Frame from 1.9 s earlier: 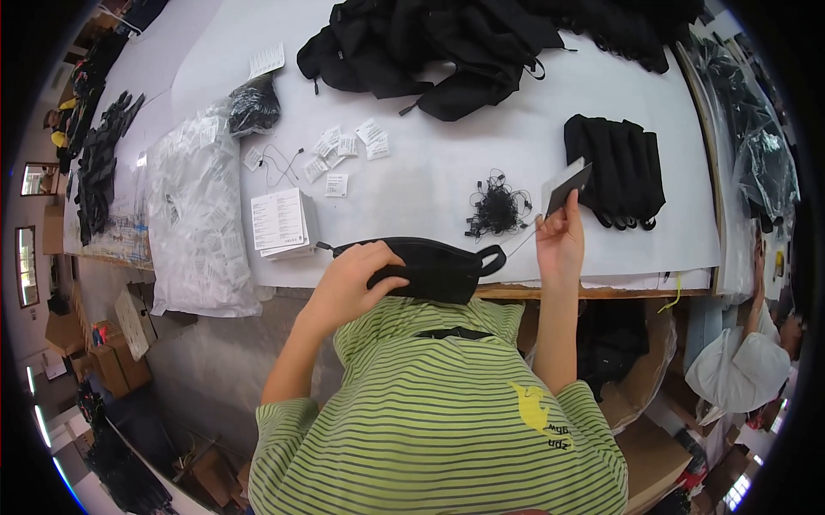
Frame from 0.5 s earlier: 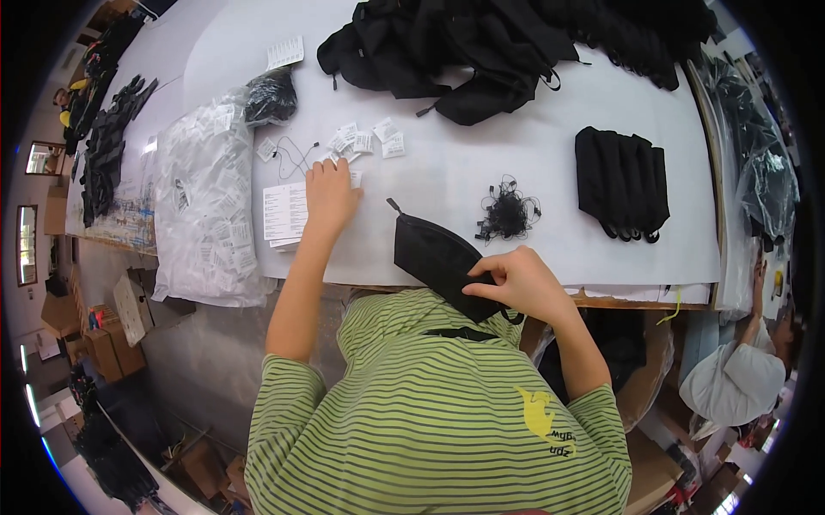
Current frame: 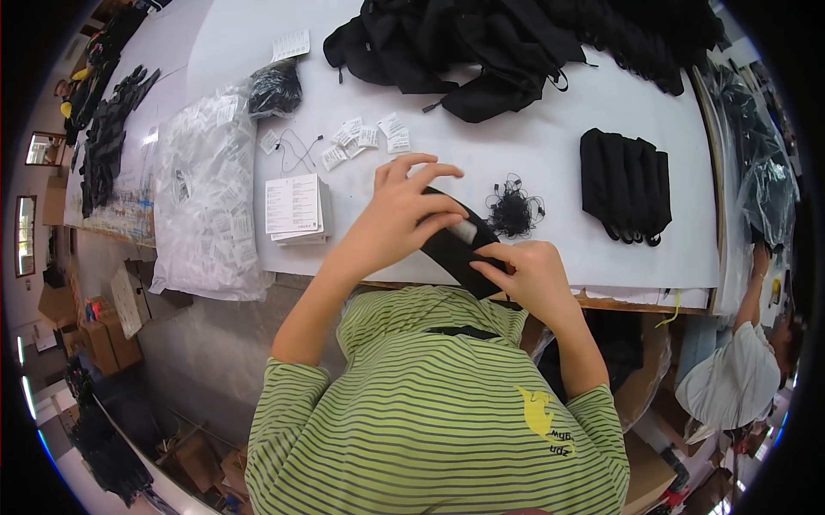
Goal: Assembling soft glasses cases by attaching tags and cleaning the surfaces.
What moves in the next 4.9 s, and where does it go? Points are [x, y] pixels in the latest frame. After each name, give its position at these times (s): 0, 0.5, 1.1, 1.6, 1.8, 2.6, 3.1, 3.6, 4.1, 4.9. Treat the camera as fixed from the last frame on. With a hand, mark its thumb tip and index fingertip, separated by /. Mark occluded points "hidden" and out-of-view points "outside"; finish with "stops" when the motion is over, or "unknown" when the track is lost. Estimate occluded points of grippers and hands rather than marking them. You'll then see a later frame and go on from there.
black zippered soft glasses case: [458, 251] [436, 213] [466, 246] [444, 226] [425, 207] [414, 215] [422, 213] [410, 209] [413, 210] [431, 210]
left hand: [452, 210]/[454, 202] [435, 219]/[436, 198] [477, 247]/[477, 216] [443, 201]/[457, 202] [417, 180]/[432, 183] [391, 227]/[399, 196] [408, 236]/[413, 204] [397, 227]/[399, 199] [399, 226]/[403, 201] [417, 214]/[422, 200]
right hand: [477, 269]/[483, 255] [485, 241]/[488, 235] [518, 201]/[504, 184] [481, 256]/[488, 251] [475, 284]/[482, 267] [502, 267]/[504, 249] [488, 262]/[491, 252] [510, 244]/[503, 237] [507, 236]/[501, 235] [480, 272]/[475, 224]

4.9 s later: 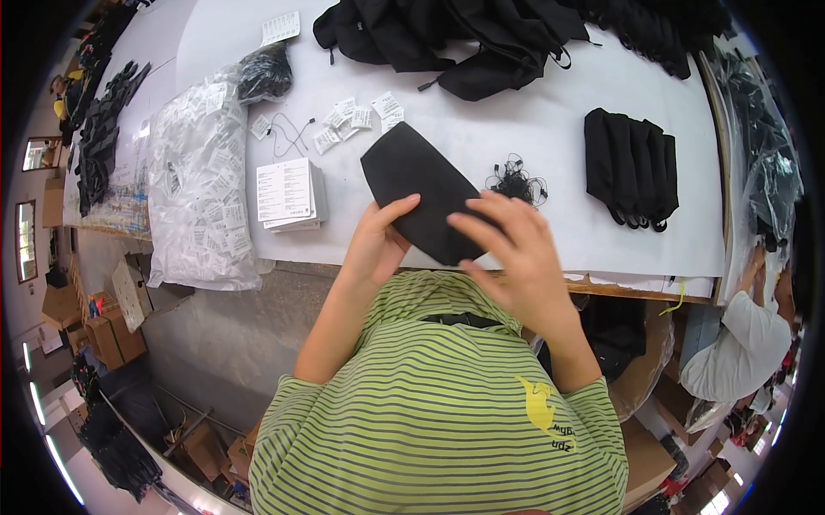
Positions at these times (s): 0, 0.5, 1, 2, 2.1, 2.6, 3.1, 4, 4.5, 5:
black zippered soft glasses case: [427, 193] [437, 204] [456, 225] [435, 276] [439, 278] [714, 180] [675, 176] stops
white printed hang tag: [284, 189] [284, 189] [284, 189] [284, 189] [284, 189] [284, 189] [284, 189] [280, 188] [326, 196] [424, 227]
tangle of black tag strings: [516, 185] [516, 185] [516, 185] [516, 185] [516, 185] [516, 185] [516, 185] [529, 199] [547, 196] [541, 194]
left hand: [412, 197]/[418, 182] [412, 200]/[425, 196] [413, 224]/[382, 156] [482, 221]/[483, 207] [485, 217]/[485, 206] [339, 300]/[339, 295] [319, 269]/[329, 281] [266, 190]/[251, 187] [315, 201]/[308, 193] [454, 248]/[438, 205]
right hand: [479, 258]/[474, 208] [459, 274]/[457, 228] [506, 251]/[521, 190] [469, 265]/[490, 192] [468, 268]/[486, 192] [716, 216]/[743, 221] [669, 205]/[683, 191] [605, 228]/[612, 225] [594, 207]/[599, 210] [598, 203]/[599, 191]

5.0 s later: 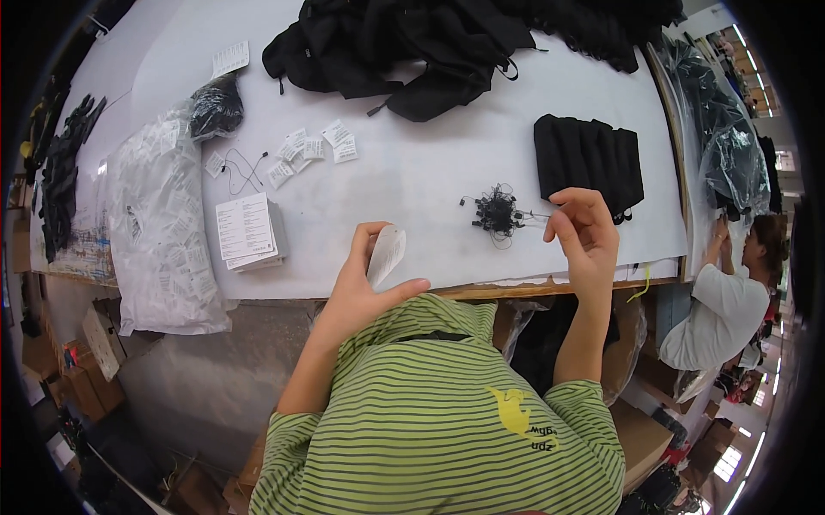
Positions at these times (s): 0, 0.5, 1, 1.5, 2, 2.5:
white printed hang tag: [385, 255] [425, 246] [413, 231] [420, 235] [424, 237] [420, 246]
tangle of black tag strings: [498, 214] [480, 216] [468, 226] [465, 222] [476, 213] [476, 213]
left hand: [417, 271]/[397, 231] [448, 250]/[443, 219] [439, 247]/[440, 230] [444, 247]/[445, 230] [444, 246]/[443, 227] [431, 253]/[432, 232]
right hand: [554, 211]/[554, 200] [483, 253]/[475, 216] [496, 230]/[492, 206] [468, 248]/[460, 224] [462, 251]/[454, 227] [435, 260]/[430, 246]

